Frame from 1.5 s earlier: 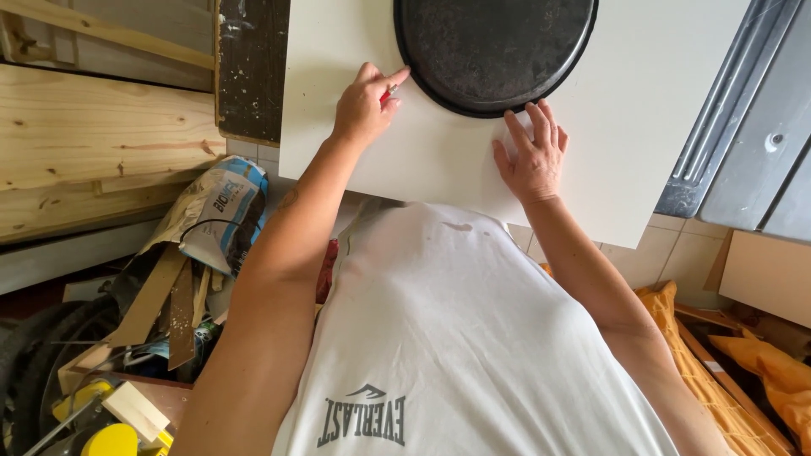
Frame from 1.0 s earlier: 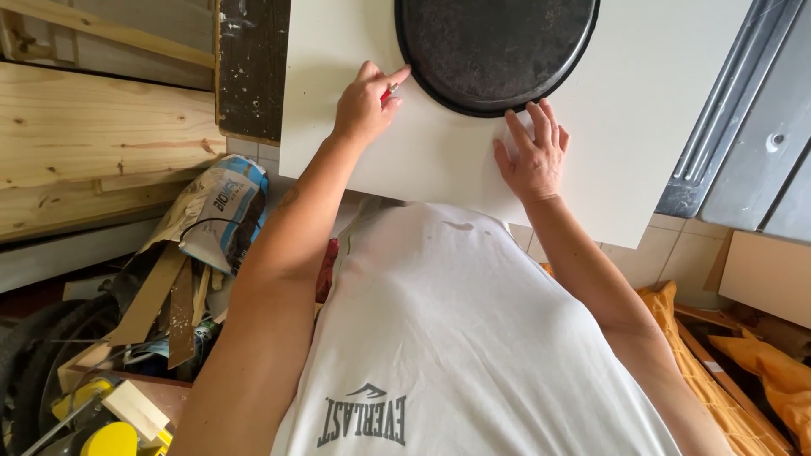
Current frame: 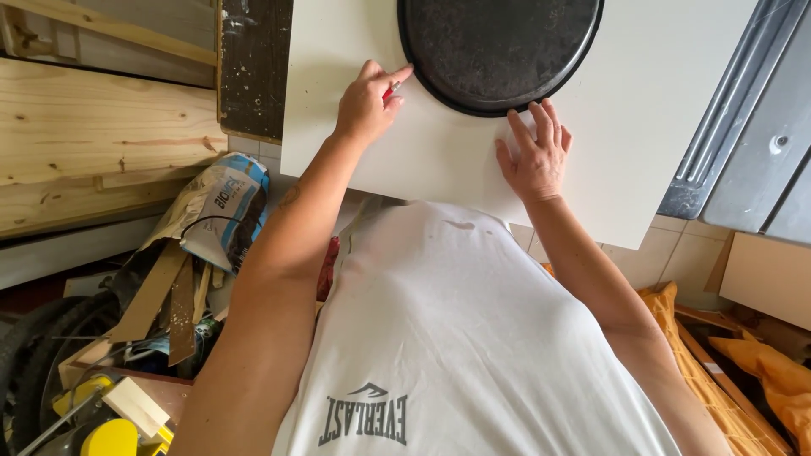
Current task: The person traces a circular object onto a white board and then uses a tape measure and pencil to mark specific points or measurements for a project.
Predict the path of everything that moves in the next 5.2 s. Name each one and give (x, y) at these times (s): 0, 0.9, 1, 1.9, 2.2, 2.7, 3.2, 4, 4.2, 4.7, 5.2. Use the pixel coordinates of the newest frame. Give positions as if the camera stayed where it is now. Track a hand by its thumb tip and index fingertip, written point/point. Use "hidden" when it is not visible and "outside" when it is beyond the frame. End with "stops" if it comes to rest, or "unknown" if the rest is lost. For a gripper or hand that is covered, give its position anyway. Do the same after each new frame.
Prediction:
red pencil: (389, 91) (390, 91) (390, 91) (454, 130) (460, 130) (474, 140) (439, 123) (507, 128) (480, 124) (422, 95) (426, 94)
left hand: (395, 97)/(409, 67) (395, 96)/(410, 67) (395, 96)/(410, 65) (456, 132)/(458, 129) (460, 132)/(459, 135) (480, 134)/(479, 141) (444, 115)/(444, 120) (509, 123)/(511, 128) (486, 125)/(486, 127) (421, 95)/(424, 99) (420, 96)/(422, 100)
right hand: (501, 137)/(511, 113) (502, 136)/(511, 113) (502, 136)/(511, 113) (501, 139)/(511, 113) (501, 139)/(511, 113) (501, 139)/(512, 114) (502, 139)/(513, 115) (501, 142)/(530, 106) (501, 142)/(523, 109) stops

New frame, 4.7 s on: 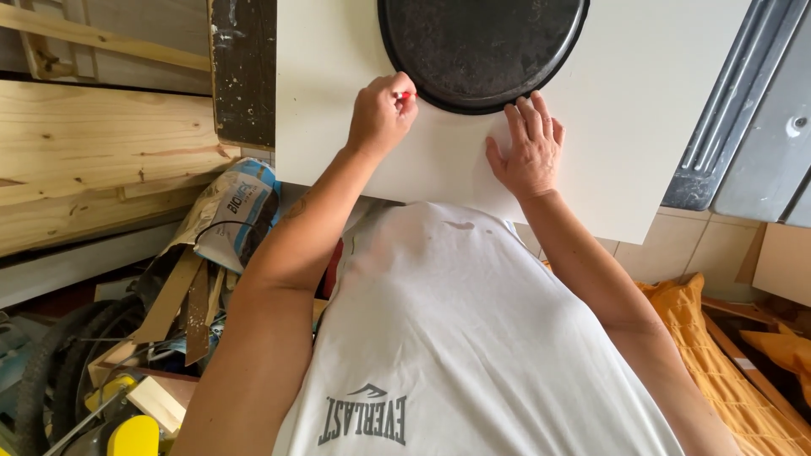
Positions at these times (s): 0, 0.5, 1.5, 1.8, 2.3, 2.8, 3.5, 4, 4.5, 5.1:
red pencil: (403, 96) (407, 96) (496, 114) (433, 99) (361, 110) (364, 107) (371, 91) (380, 83) stops
left hand: (403, 97)/(406, 101) (402, 98)/(403, 102) (502, 115)/(505, 117) (451, 101)/(449, 104) (371, 107)/(368, 121) (374, 102)/(370, 114) (380, 83)/(393, 71) (389, 75)/(392, 55) stops

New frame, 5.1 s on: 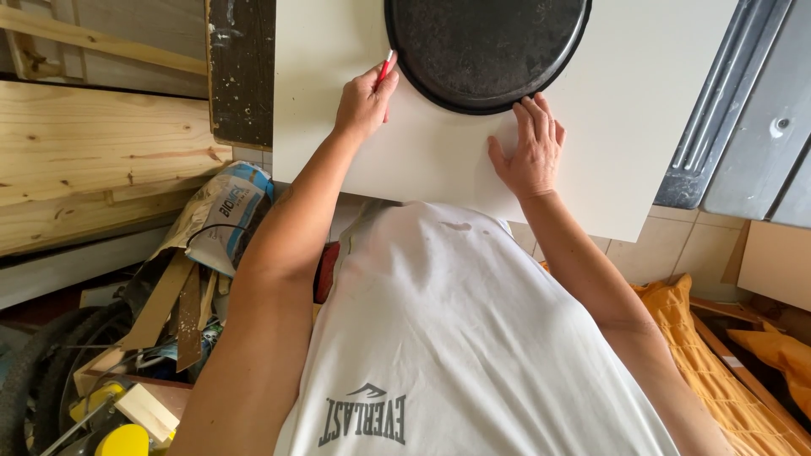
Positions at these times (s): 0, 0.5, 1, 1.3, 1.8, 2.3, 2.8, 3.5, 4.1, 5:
round black baking pan: (488, 44) (493, 43) (493, 43) (494, 43) (494, 43) (494, 43) (494, 43) (494, 41) (495, 37) (611, 18)
red pencil: (384, 81) (389, 80) (389, 80) (391, 79) (366, 88) (365, 89) (366, 88) (367, 87) (361, 53) outside
left hand: (394, 73)/(397, 54) (400, 73)/(404, 55) (399, 72)/(402, 53) (400, 75)/(406, 53) (376, 80)/(393, 100) (373, 83)/(372, 109) (376, 81)/(373, 109) (376, 83)/(373, 108) (370, 42)/(388, 33) outside
right hand: (493, 136)/(516, 103) (498, 136)/(523, 101) (498, 135)/(522, 102) (498, 135)/(523, 101) (499, 136)/(524, 101) (498, 136)/(523, 101) (498, 136)/(523, 101) (498, 136)/(520, 97) (561, 80)/(590, 64) (680, 75)/(689, 58)

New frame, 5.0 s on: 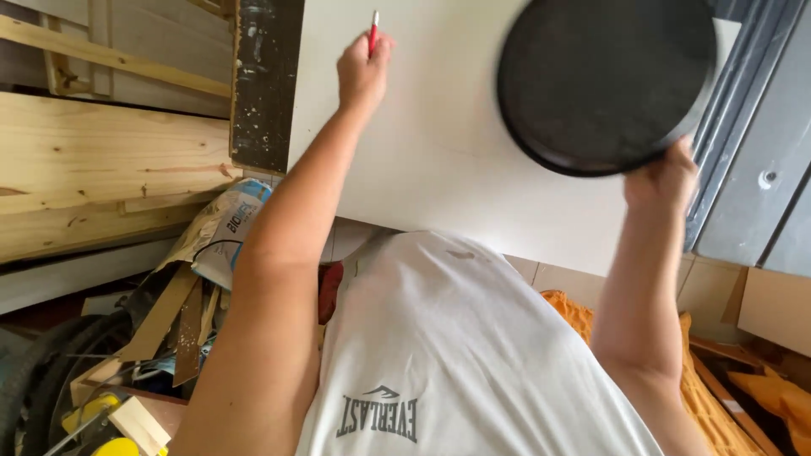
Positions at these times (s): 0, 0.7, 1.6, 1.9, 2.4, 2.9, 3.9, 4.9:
round black baking pan: (606, 76) (690, 133) stops
red pencil: (373, 41) hidden hidden hidden (354, 89) (414, 192) (392, 146) (400, 117)
black and yellow tape measure: hidden hidden hidden hidden (400, 88) (451, 222) (542, 203) (573, 168)
left hand: (380, 43)/(392, 48) outside (332, 73)/(331, 65) (365, 15)/(359, 3) (393, 92)/(378, 72) (439, 206)/(436, 190) (417, 161)/(408, 160) (415, 132)/(409, 139)
right hand: (670, 130)/(679, 115) (737, 200)/(735, 193) (315, 236)/(296, 204) (400, 208)/(397, 203) (428, 194)/(441, 160) (440, 257)/(441, 214) (522, 224)/(546, 204) (558, 180)/(589, 166)

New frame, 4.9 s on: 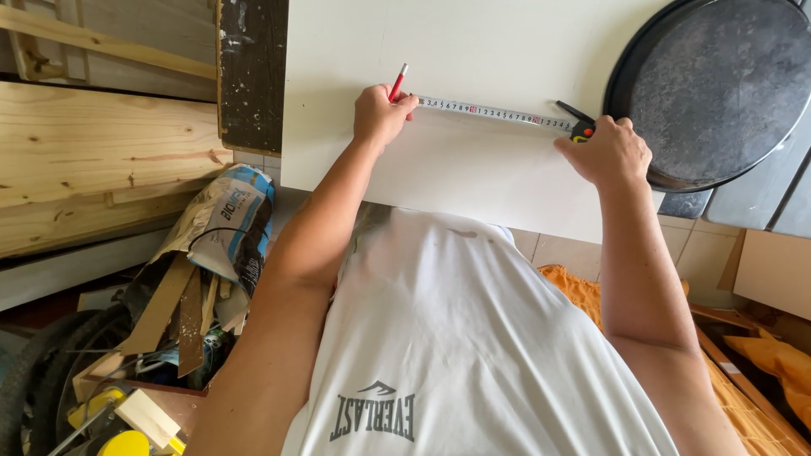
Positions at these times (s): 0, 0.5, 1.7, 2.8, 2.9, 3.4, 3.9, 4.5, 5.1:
red pencil: (398, 84) (396, 80) (393, 81) (414, 148) (429, 152) (421, 127) (457, 97) (506, 86) (523, 77)
black and yellow tape measure: (583, 132) (582, 127) (580, 134) (534, 189) (522, 198) (531, 219) (539, 214) stops
left hand: (414, 99)/(408, 108) (410, 94)/(406, 103) (404, 96)/(401, 104) (432, 163)/(426, 165) (441, 168)/(436, 170) (441, 110)/(442, 148) (466, 107)/(468, 110) (502, 91)/(508, 92) (522, 78)/(525, 82)
right hand: (566, 145)/(598, 129) (560, 137)/(596, 132) (558, 146)/(594, 137) (522, 186)/(517, 185) (510, 188)/(508, 191) (524, 191)/(515, 198) (555, 188)/(537, 189) stops

